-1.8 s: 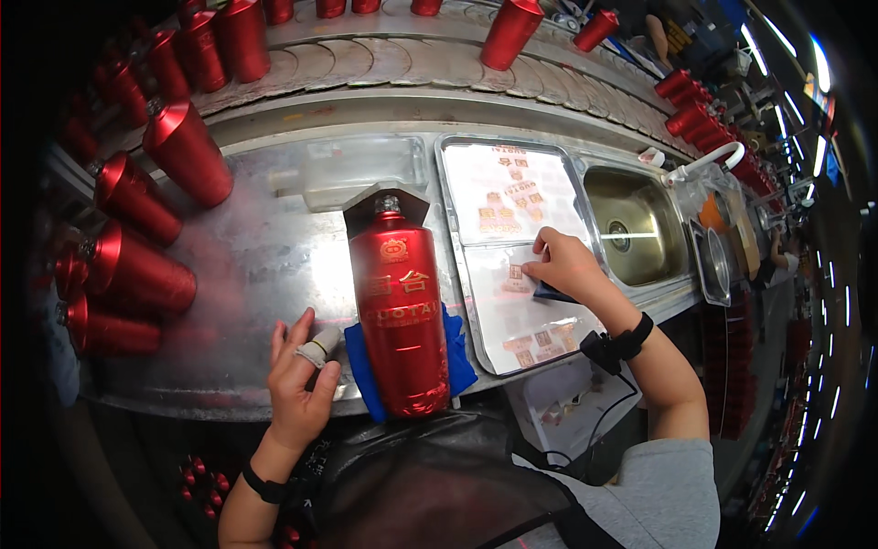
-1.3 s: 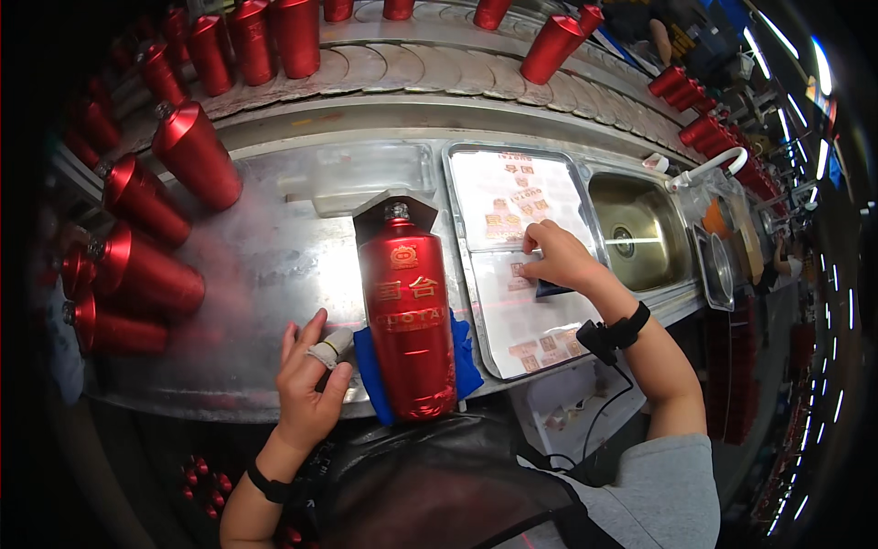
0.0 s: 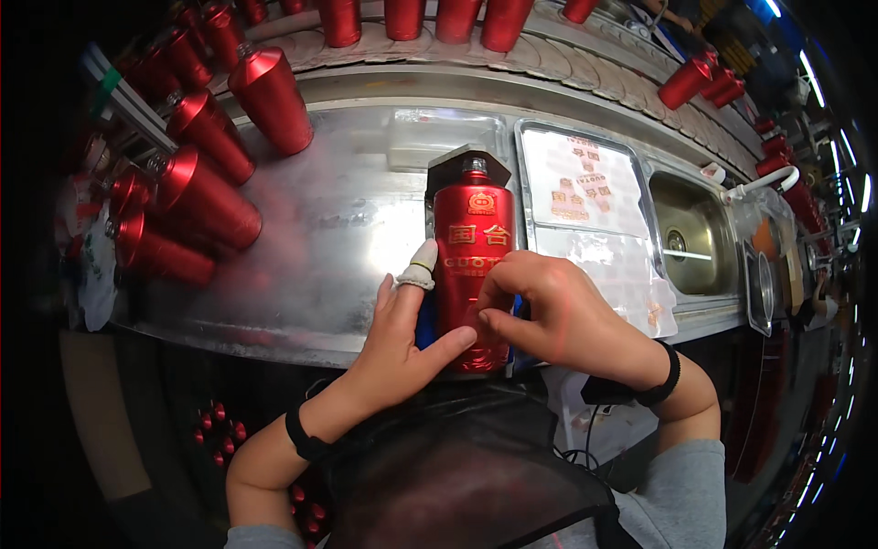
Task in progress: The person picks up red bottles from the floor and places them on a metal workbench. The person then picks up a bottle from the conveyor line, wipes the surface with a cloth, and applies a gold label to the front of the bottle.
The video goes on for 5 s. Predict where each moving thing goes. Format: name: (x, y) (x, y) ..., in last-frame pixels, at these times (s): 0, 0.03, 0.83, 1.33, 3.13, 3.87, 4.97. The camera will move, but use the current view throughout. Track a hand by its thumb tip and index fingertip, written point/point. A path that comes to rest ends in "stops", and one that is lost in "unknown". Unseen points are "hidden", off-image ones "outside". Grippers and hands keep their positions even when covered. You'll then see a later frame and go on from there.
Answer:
left hand: (469, 350)/(430, 251) (473, 342)/(430, 248) (467, 330)/(424, 243) (469, 333)/(425, 242) (466, 317)/(431, 236) (470, 311)/(439, 233) (467, 324)/(434, 240)
right hand: (494, 315)/(497, 305) (493, 315)/(496, 304) (482, 340)/(517, 287) (484, 336)/(516, 286) (481, 321)/(515, 289) (482, 325)/(515, 289) (484, 329)/(517, 293)

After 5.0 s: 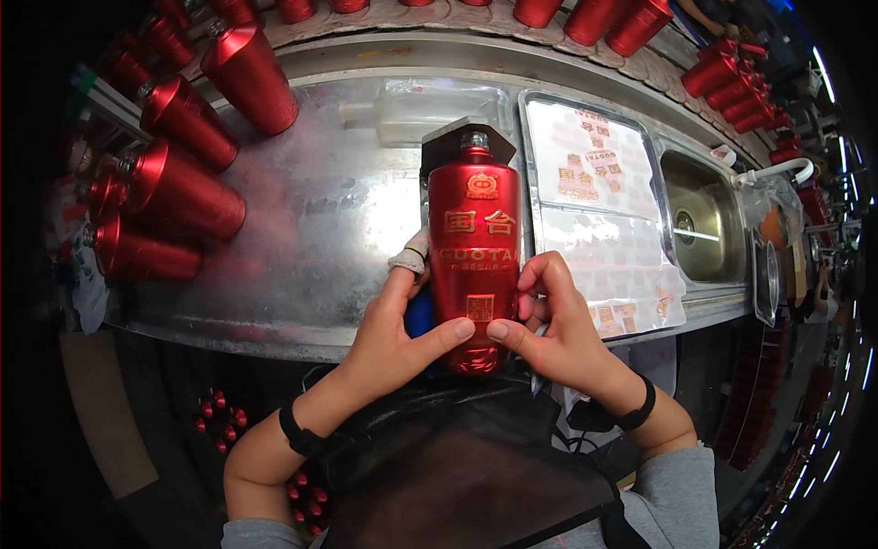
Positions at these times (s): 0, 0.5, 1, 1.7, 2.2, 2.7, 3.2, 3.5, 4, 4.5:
dark blue squeegee card: hidden hidden hidden (519, 328) (544, 303) (504, 361) (505, 360) (515, 365) (495, 333) (453, 382)
left hand: (471, 323)/(433, 227) (455, 328)/(425, 239) (458, 331)/(424, 240) (464, 336)/(426, 240) (458, 343)/(429, 253) (480, 360)/(488, 316) (452, 357)/(451, 309) (476, 351)/(488, 310) (440, 373)/(436, 334) (416, 364)/(415, 308)
right hand: (488, 326)/(524, 287) (514, 315)/(524, 285) (496, 338)/(525, 288) (510, 329)/(519, 290) (530, 311)/(532, 292) (537, 384)/(523, 375) (536, 382)/(524, 375) (538, 382)/(528, 374) (521, 360)/(511, 357) (475, 397)/(456, 390)

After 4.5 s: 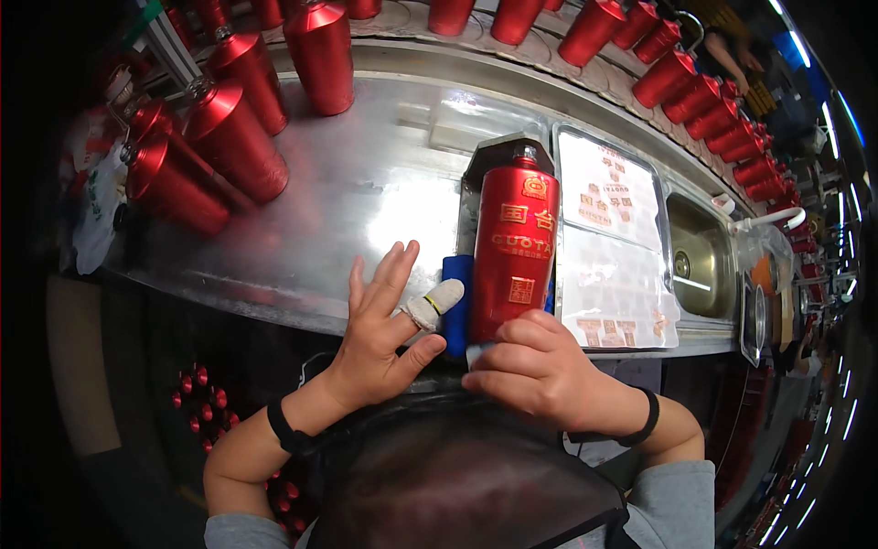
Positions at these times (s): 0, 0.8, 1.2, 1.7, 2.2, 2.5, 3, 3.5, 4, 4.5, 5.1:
red bottle with gold lettering: (514, 253) (514, 253) (511, 255) (508, 254) (505, 250) (505, 250) (505, 250) (504, 256) (457, 410) (275, 472) (391, 516)
dark blue squeegee card: (480, 357) (566, 331) (570, 326) (564, 328) (574, 310) (580, 310) hidden hidden hidden hidden hidden
left hand: (443, 341)/(446, 291) (489, 339)/(488, 291) (494, 365)/(508, 333) (502, 333)/(503, 294) (452, 343)/(460, 306) (491, 262)/(502, 212) (448, 145)/(457, 140) (526, 162)/(520, 176) (390, 355)/(371, 337) (272, 473)/(263, 482) (384, 533)/(388, 540)
right hand: (498, 375)/(484, 363) (562, 316)/(576, 304) (566, 319)/(580, 308) (565, 313)/(575, 304) (569, 310)/(580, 298) (574, 309)/(575, 297) (553, 336)/(558, 316) (508, 346)/(548, 265) (546, 390)/(528, 312) (528, 295)/(501, 208) (481, 288)/(450, 277)

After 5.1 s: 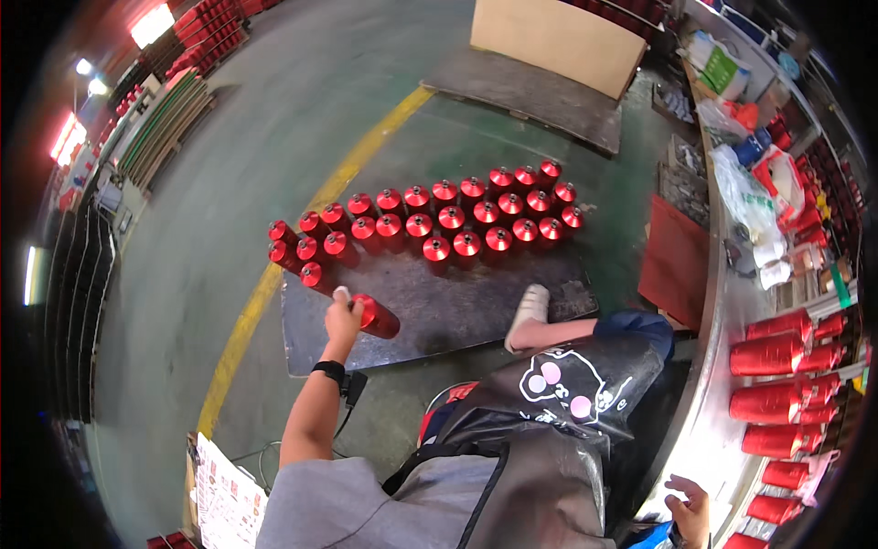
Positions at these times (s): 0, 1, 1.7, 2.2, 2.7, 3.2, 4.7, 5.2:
red bottle with gold lettering: (373, 317) (288, 290) (284, 287) hidden hidden hidden hidden hidden
red embossed bottle: (779, 441) (779, 441) (779, 441) (779, 441) (779, 441) (779, 441) outside outside
left hand: (360, 299)/(345, 296) (273, 280)/(267, 290) (285, 283)/(281, 289) (443, 200)/(437, 193) (677, 290)/(686, 271) (779, 387)/(799, 370) (725, 547)/outside outside/(678, 541)
right hand: (669, 497)/(674, 479) (629, 465)/(633, 450) (646, 492)/(651, 493) (645, 489)/(652, 471) (638, 539)/(651, 525) outside outside outside

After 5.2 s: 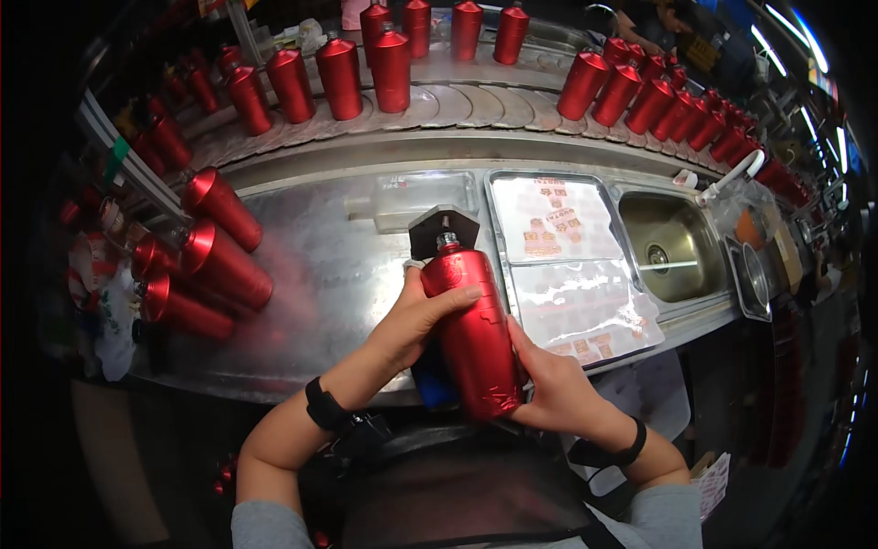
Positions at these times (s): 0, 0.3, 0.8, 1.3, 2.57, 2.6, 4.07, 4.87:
red embossed bottle: (473, 331) (457, 315) (450, 312) (446, 314) (438, 309) (437, 311) (376, 295) (344, 286)
large gold lettering decal: (551, 191) (551, 191) (551, 191) (544, 193) (562, 190) (562, 186) (335, 246) (319, 248)
dark blue squeegee card: hidden hidden hidden (560, 230) (581, 211) (582, 210) hidden hidden
left hand: (477, 286)/(450, 267) (449, 276)/(449, 248) (469, 292)/(417, 236) (460, 298)/(412, 244) (450, 299)/(407, 249) (451, 299)/(406, 249) (369, 285)/(358, 251) (338, 280)/(337, 251)
right hand: (499, 405)/(512, 315) (487, 392)/(496, 302) (547, 311)/(545, 285) (549, 205)/(561, 205) (573, 186)/(575, 184) (574, 186)/(575, 184) (374, 246)/(377, 237) (357, 278)/(385, 243)

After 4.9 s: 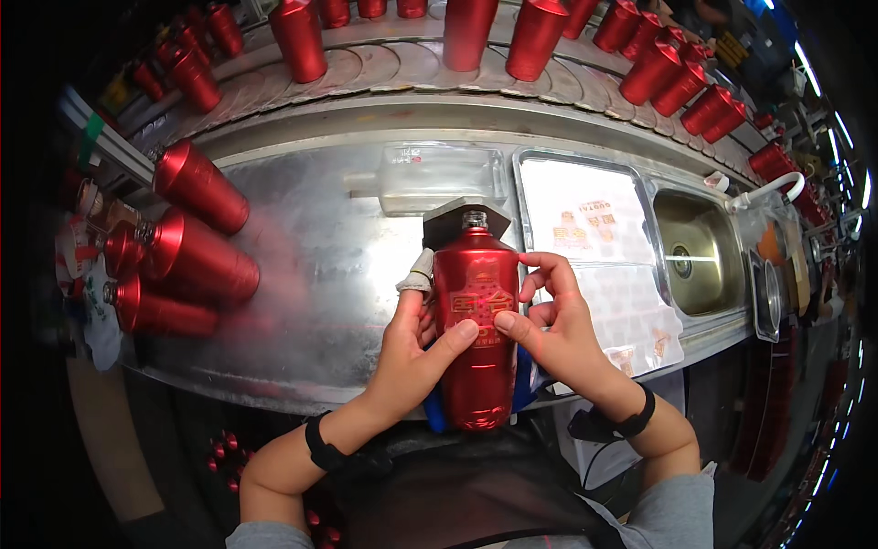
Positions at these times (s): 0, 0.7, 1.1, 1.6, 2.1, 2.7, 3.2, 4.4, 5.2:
red embossed bottle: (476, 329) (465, 321) (465, 315) (455, 310) (440, 306) (424, 302) (409, 294) (401, 288) (396, 290)
large gold lettering decal: (480, 305) (469, 298) (471, 292) (460, 290) (444, 285) (429, 283) (410, 277) (403, 272) (398, 272)
left hand: (473, 325)/(438, 259) (456, 320)/(427, 254) (456, 315)/(431, 253) (438, 291)/(420, 241) (424, 272)/(412, 236) (415, 248)/(411, 219) (397, 238)/(400, 214) (395, 237)/(398, 211) (383, 239)/(389, 213)
right hand: (498, 319)/(521, 261) (481, 300)/(509, 252) (480, 292)/(508, 247) (484, 274)/(501, 239) (457, 280)/(483, 240) (435, 255)/(456, 230) (416, 244)/(439, 227) (405, 247)/(430, 225) (406, 237)/(428, 222)

